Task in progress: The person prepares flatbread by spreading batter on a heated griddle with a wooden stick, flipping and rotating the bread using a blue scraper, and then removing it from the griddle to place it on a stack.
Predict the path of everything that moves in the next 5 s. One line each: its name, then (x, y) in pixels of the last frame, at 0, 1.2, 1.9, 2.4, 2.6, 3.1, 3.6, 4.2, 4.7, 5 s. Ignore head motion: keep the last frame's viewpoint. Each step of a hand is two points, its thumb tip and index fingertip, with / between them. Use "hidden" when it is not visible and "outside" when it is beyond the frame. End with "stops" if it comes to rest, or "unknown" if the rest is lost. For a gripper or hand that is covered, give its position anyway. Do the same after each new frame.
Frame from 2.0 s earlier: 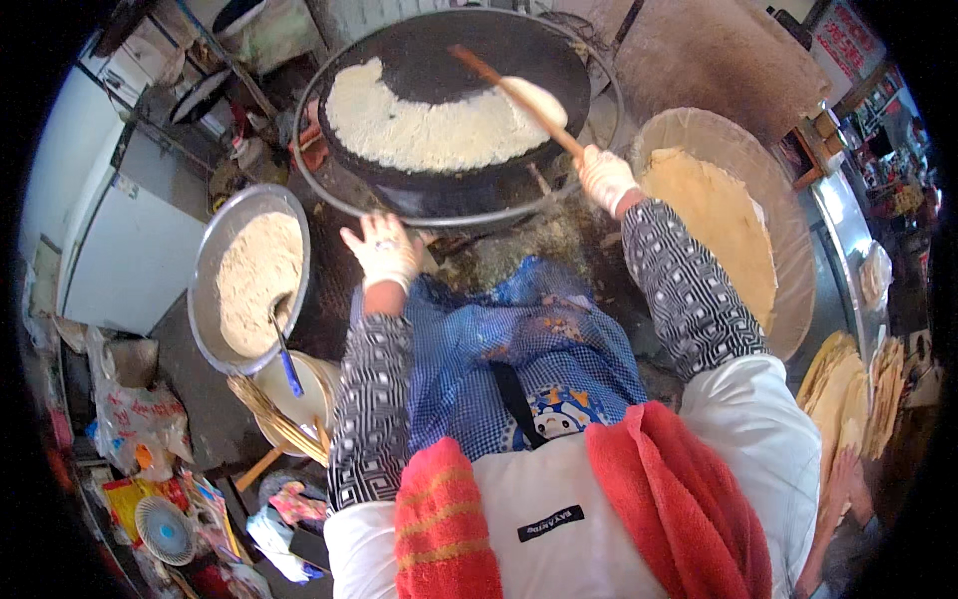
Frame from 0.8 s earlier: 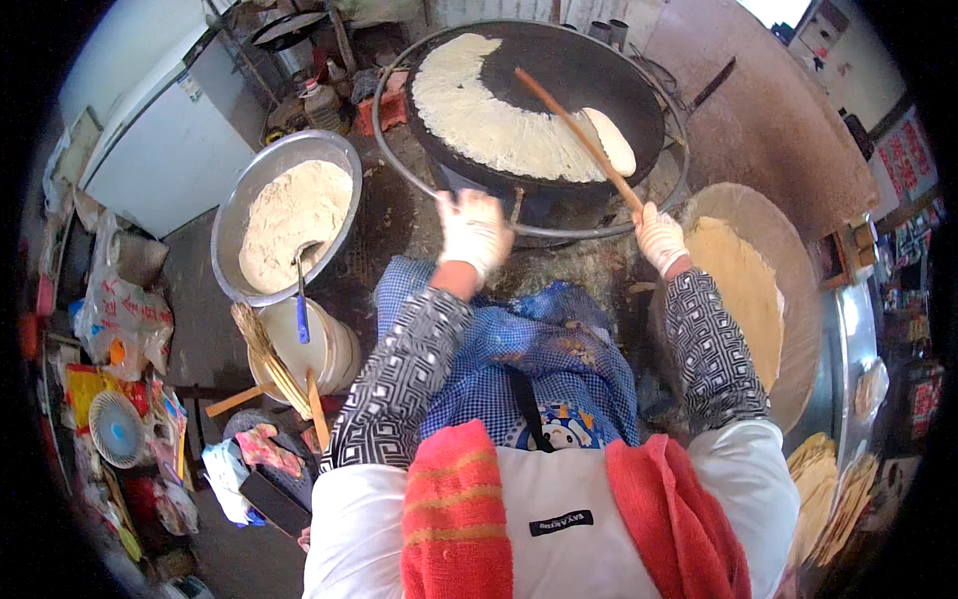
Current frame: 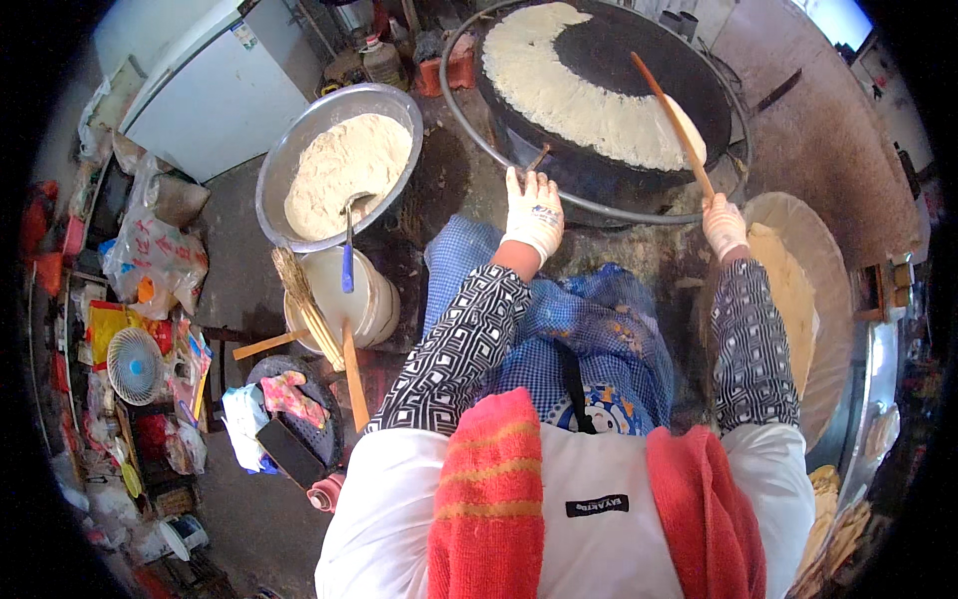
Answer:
long flat wooden spreading stick: (674, 124) (683, 136) (644, 128) (680, 129) (671, 134) (637, 132) (675, 137) (702, 191) (649, 132) (685, 142)
round black rotating griddle with metal ring: (603, 90) (602, 99) (598, 94) (603, 83) (606, 83) (606, 86) (623, 117) (623, 117) (623, 117) (629, 105)
left hand: (558, 216)/(547, 179) (560, 219)/(551, 181) (523, 192)/(508, 159) (574, 226)/(563, 186) (557, 218)/(548, 181) (528, 195)/(513, 161) (726, 397)/(761, 370) (682, 565)/(734, 534) (662, 308)/(678, 255) (590, 248)/(593, 203)

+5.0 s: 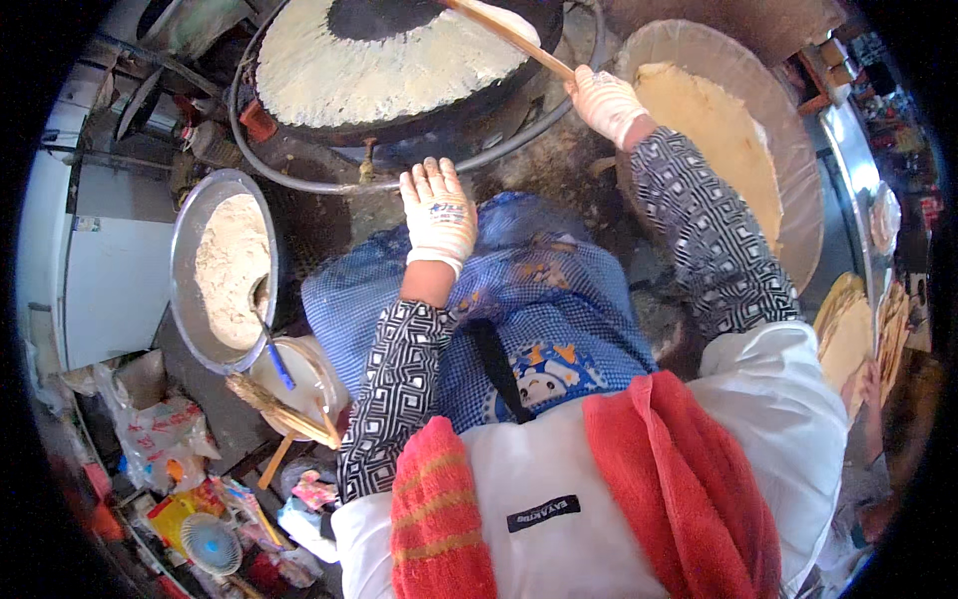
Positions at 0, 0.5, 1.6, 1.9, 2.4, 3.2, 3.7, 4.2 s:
long flat wooden spreading stick: (506, 33) (480, 57) (479, 31) (473, 29) (525, 29) (480, 44) (489, 22) (447, 77)
round black rotating griddle with metal ring: (407, 45) (415, 37) (396, 34) (404, 23) (391, 48) (407, 20) (412, 10) (396, 18)
lump of white dough: (504, 21) (505, 22) (509, 18) (506, 21) (517, 15) (493, 28) (501, 17) (467, 35)
left hand: (467, 203)/(441, 159) (440, 214)/(420, 172) (388, 214)/(359, 186) (366, 207)/(338, 183) (423, 210)/(391, 176) (417, 202)/(390, 174) (394, 207)/(366, 180) (328, 197)/(306, 180)
right hand: (572, 87)/(583, 90) (576, 105)/(591, 110) (584, 86)/(595, 86) (569, 88)/(581, 89) (582, 80)/(597, 86) (565, 87)/(576, 90) (558, 90)/(570, 95) (566, 129)/(581, 125)

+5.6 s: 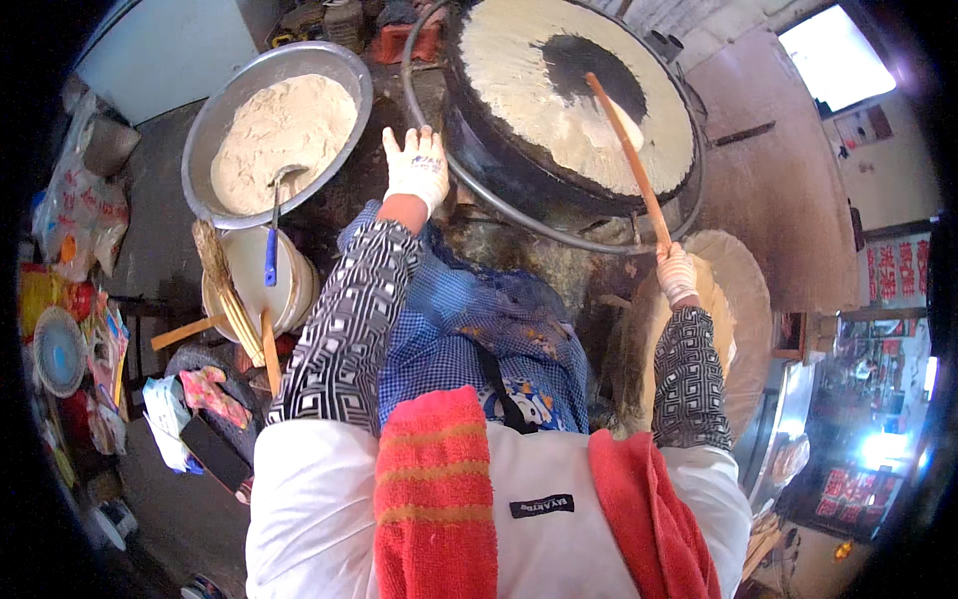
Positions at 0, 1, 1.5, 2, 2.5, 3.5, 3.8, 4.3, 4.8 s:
round black rotating griddle with metal ring: (573, 99) (576, 95) (581, 94) (595, 108) (589, 105) (590, 99) (587, 94) stops
left hand: (434, 161)/(433, 135) (463, 187)/(453, 159) (507, 210)/(495, 178) (473, 220)/(469, 180) (428, 163)/(419, 133) (449, 186)/(442, 152) (453, 164)/(445, 129) (507, 236)/(502, 199) (443, 173)/(440, 144)
right hand: (653, 247)/(663, 252) (656, 233)/(665, 243) (651, 231)/(660, 240) (645, 229)/(652, 236) (646, 231)/(652, 240) (658, 238)/(665, 245) (654, 238)/(663, 244) (662, 245)/(669, 253) (661, 245)/(670, 251)

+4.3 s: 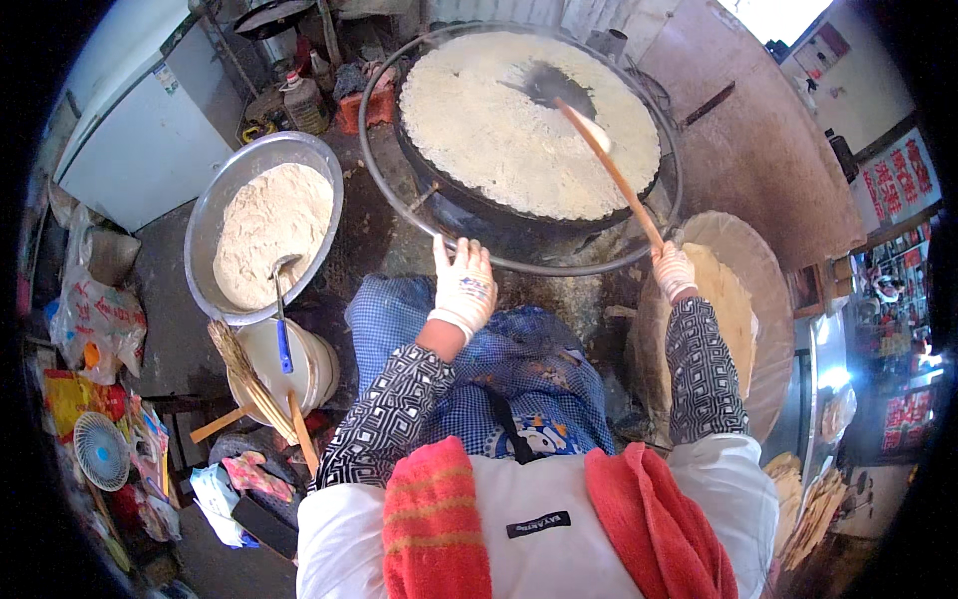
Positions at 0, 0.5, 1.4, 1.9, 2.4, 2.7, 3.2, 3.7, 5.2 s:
long flat wooden spreading stick: (612, 171) (593, 169) (605, 177) (613, 166) (615, 179) (610, 184) (597, 189) (598, 185) (576, 216)
lump of white dough: (593, 132) (587, 131) (584, 131) (593, 130) (588, 129) (584, 136) (583, 143) (577, 141) (566, 122)
left hand: (492, 282)/(479, 248) (419, 238)/(411, 210) (453, 257)/(446, 230) (410, 230)/(401, 199) (475, 282)/(464, 245) (426, 264)/(415, 228) (459, 276)/(448, 261) (381, 229)/(378, 224) (419, 343)/(404, 305)
right hand: (649, 246)/(660, 251) (649, 246)/(660, 249) (656, 252)/(666, 257) (653, 247)/(665, 248) (657, 251)/(665, 259) (649, 254)/(656, 260) (641, 268)/(651, 269) (643, 256)/(647, 265) (571, 249)/(567, 235)

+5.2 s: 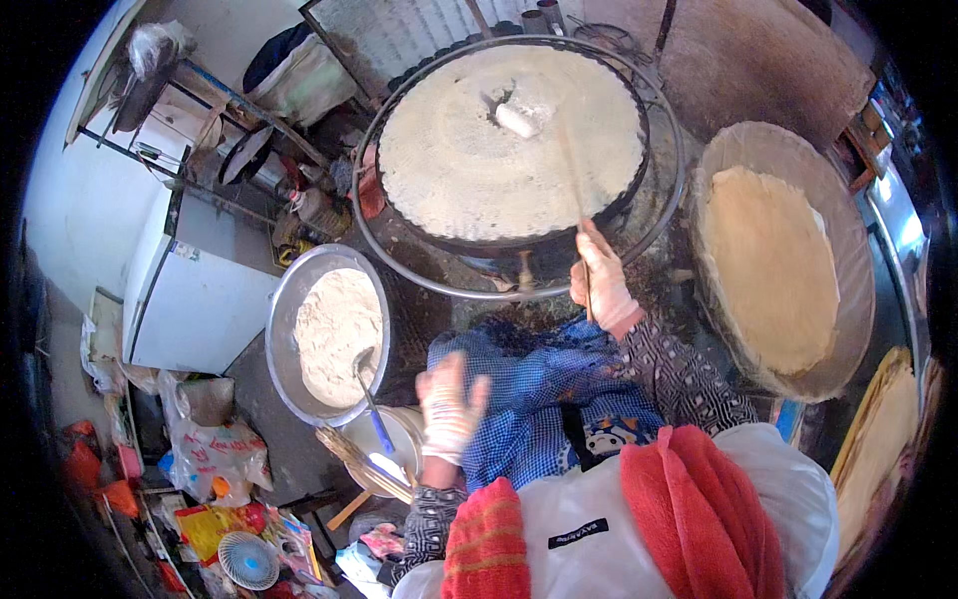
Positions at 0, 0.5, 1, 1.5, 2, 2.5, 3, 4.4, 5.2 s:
long flat wooden spreading stick: (576, 202) (532, 193) (527, 195) (533, 231) (544, 215) (527, 235) (595, 193) (621, 147) (599, 100)
metal ladle with blue handle: (370, 400) (368, 389) (349, 398) (375, 307) (416, 226) (490, 179) (428, 213) (366, 376) (366, 376)
lump of white dough: (515, 120) (485, 121) (479, 125) (484, 136) (482, 137) (501, 128) (414, 154) hidden hidden
left hand: (483, 386)/(457, 358) (390, 420)/(368, 413) (387, 424)/(366, 417) (390, 361)/(379, 335) (434, 270)/(417, 248) (511, 217)/(491, 199) (438, 233)/(444, 233) (516, 305)/(505, 291) (519, 309)/(509, 296)
right hand: (584, 237)/(580, 223) (560, 251)/(557, 235) (554, 255)/(555, 240) (550, 297)/(553, 275) (559, 281)/(560, 262) (540, 311)/(539, 292) (639, 264)/(629, 248) (667, 206)/(651, 209) (657, 157)/(644, 133)

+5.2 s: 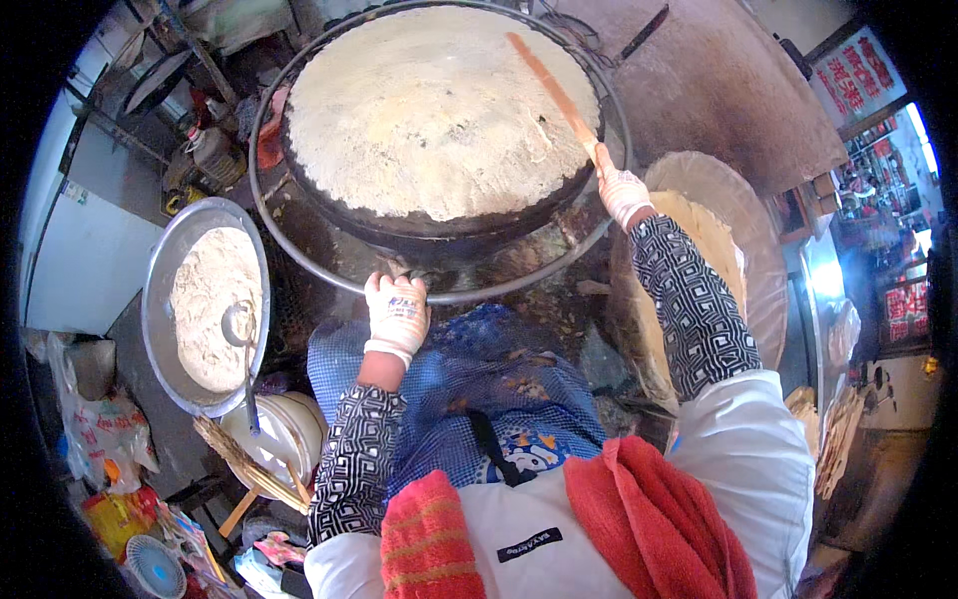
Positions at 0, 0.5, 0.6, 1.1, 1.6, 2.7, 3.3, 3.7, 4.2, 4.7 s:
long flat wooden spreading stick: (558, 99) (525, 132) (533, 137) (481, 163) (525, 141) (588, 82) (318, 335) (312, 480) (314, 514) (490, 178)
left hand: (422, 309)/(412, 292) (379, 285)/(378, 282) (379, 284)/(376, 280) (353, 269)/(353, 270) (386, 285)/(386, 248) (280, 228)/(283, 229) (486, 334)/(474, 325) (502, 440)/(495, 416) (472, 453)/(469, 430) (479, 379)/(471, 344)
right hand: (602, 173)/(595, 145) (577, 220)/(572, 198) (574, 221)/(568, 206) (548, 257)/(542, 225) (549, 211)/(545, 205) (613, 144)/(612, 129) (457, 400)/(426, 367) (309, 455)/(338, 478) (341, 525)/(376, 523) (593, 419)/(570, 384)

